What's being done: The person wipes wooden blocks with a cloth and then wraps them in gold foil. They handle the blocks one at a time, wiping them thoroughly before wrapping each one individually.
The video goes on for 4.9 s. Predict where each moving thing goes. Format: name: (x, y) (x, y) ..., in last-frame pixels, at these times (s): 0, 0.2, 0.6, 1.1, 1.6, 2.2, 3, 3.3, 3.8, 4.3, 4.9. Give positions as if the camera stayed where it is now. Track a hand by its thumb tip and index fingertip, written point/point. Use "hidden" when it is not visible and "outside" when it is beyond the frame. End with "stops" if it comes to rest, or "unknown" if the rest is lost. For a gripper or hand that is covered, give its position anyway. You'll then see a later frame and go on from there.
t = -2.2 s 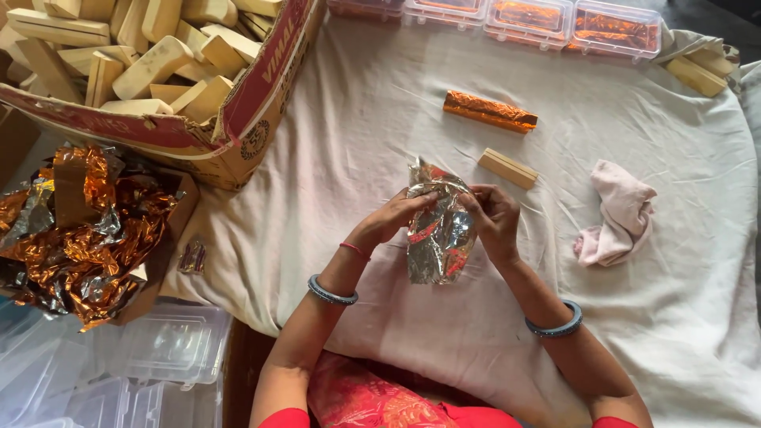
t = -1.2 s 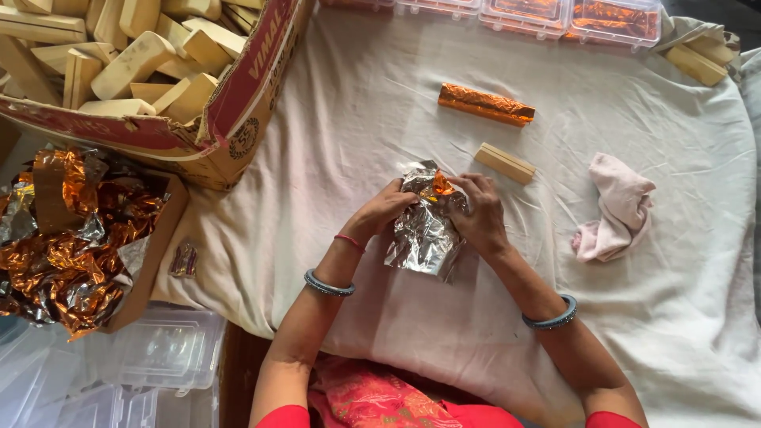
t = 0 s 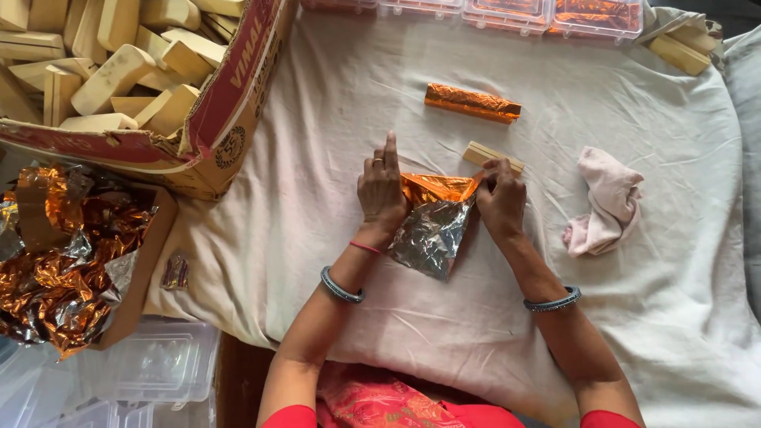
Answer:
gold and silver foil sheet: (433, 222) (435, 220) (432, 217) (442, 204) (433, 210) (431, 208) (435, 189) (435, 188) (432, 190) (433, 201) (430, 198)
wooden block: (492, 158) (492, 158) (492, 158) (492, 158) (492, 158) (492, 158) (500, 149) (500, 148) (504, 152) (494, 152) (449, 159)
left hand: (392, 182)/(387, 132) (405, 182)/(407, 146) (420, 176)/(417, 171) (429, 166)/(420, 169) (421, 156)/(412, 159) (455, 185)/(444, 159) (480, 208)/(467, 159) (479, 212)/(466, 163) (485, 228)/(483, 179) (485, 228)/(485, 178) (487, 232)/(477, 180)
right hand: (482, 175)/(486, 165) (478, 174)/(485, 165) (466, 183)/(470, 182) (428, 226)/(421, 208) (425, 206)/(431, 171) (444, 227)/(448, 170) (501, 168)/(512, 143) (505, 169)/(515, 148) (497, 171)/(519, 146) (500, 163)/(508, 146) (460, 165)/(464, 149)

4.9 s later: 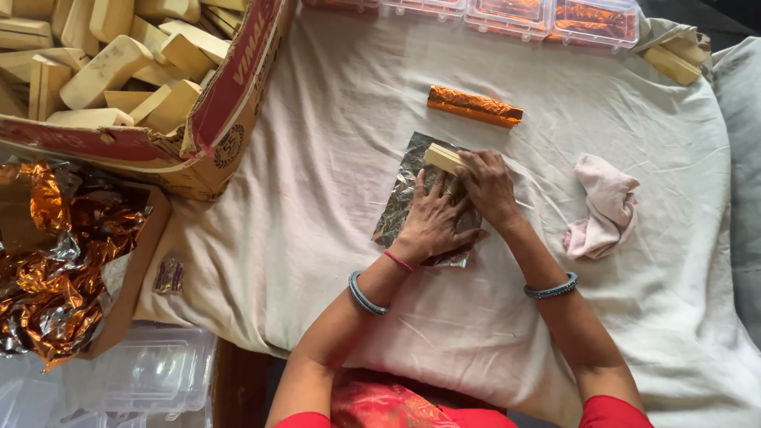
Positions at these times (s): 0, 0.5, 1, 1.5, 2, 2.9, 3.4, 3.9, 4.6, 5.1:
gold and silver foil sheet: (428, 200) (426, 199) (427, 199) (432, 201) (450, 195) (461, 191) (459, 183) (456, 179) (465, 192) (461, 186)
wooden block: (451, 162) (452, 165) (448, 166) (488, 160) stops
left hand: (485, 235)/(476, 183) (479, 265)/(482, 215) (478, 266)/(484, 218) (478, 265)/(481, 220) (490, 261)/(496, 218) unknown
right hand: (459, 167)/(462, 151) (460, 169)/(462, 153) (455, 173)/(456, 158) (481, 162)/(492, 144) (498, 154)/(503, 154) (511, 152)/(512, 149) (509, 152)/(511, 148) (509, 153)/(511, 149) (511, 154)/(512, 149) (504, 149)/(503, 143)

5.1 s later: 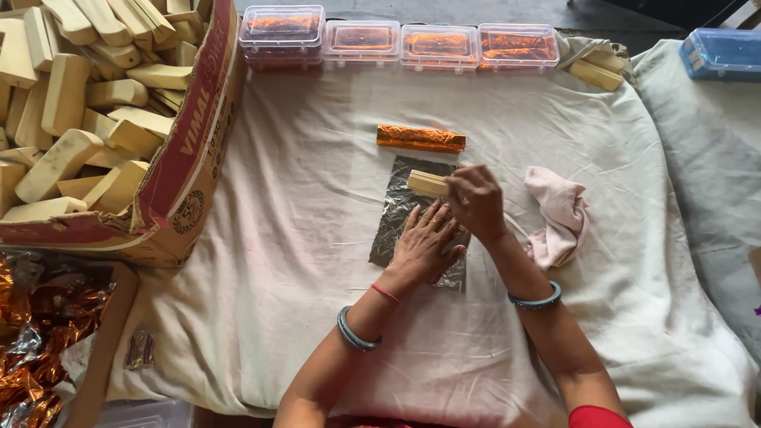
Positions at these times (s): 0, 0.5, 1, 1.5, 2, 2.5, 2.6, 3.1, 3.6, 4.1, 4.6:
gold and silver foil sheet: (421, 220) (424, 220) (424, 218) (425, 219) (423, 224) (432, 224) (435, 225) (431, 213) (437, 223) stops
left hand: (464, 249)/(459, 215) (463, 247)/(458, 212) (462, 249)/(457, 214) (462, 248)/(457, 214) (455, 232)/(452, 209) (404, 173)/(396, 143) (405, 177)/(400, 148) (404, 176)/(404, 154) (404, 177)/(402, 152) (425, 203)/(429, 184) (421, 192)/(424, 177)
right hand: (455, 180)/(452, 175) (440, 192)/(435, 181) (453, 177)/(455, 165) (457, 175)/(457, 169) (459, 190)/(456, 184) (458, 198)/(452, 178) (454, 200)/(447, 181) (443, 201)/(451, 179) (449, 200)/(456, 180) (453, 184)/(460, 162) (453, 186)/(457, 182)

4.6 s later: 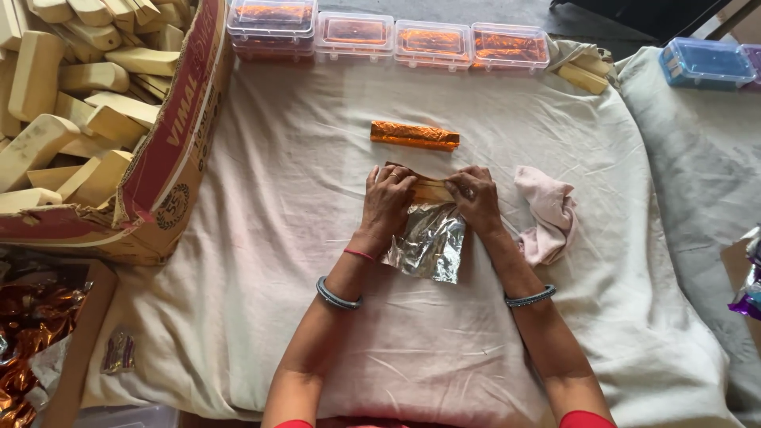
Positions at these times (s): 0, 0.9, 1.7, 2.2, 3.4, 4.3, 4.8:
gold and silver foil sheet: (428, 226) (428, 218) (430, 212) (430, 215) (425, 220) (432, 215) (429, 210)
right hand: (444, 187)/(447, 183) (452, 201)/(451, 184) (472, 198)/(468, 198) (443, 195)/(447, 182) (442, 199)/(447, 186) (457, 205)/(459, 184) (443, 199)/(444, 180)

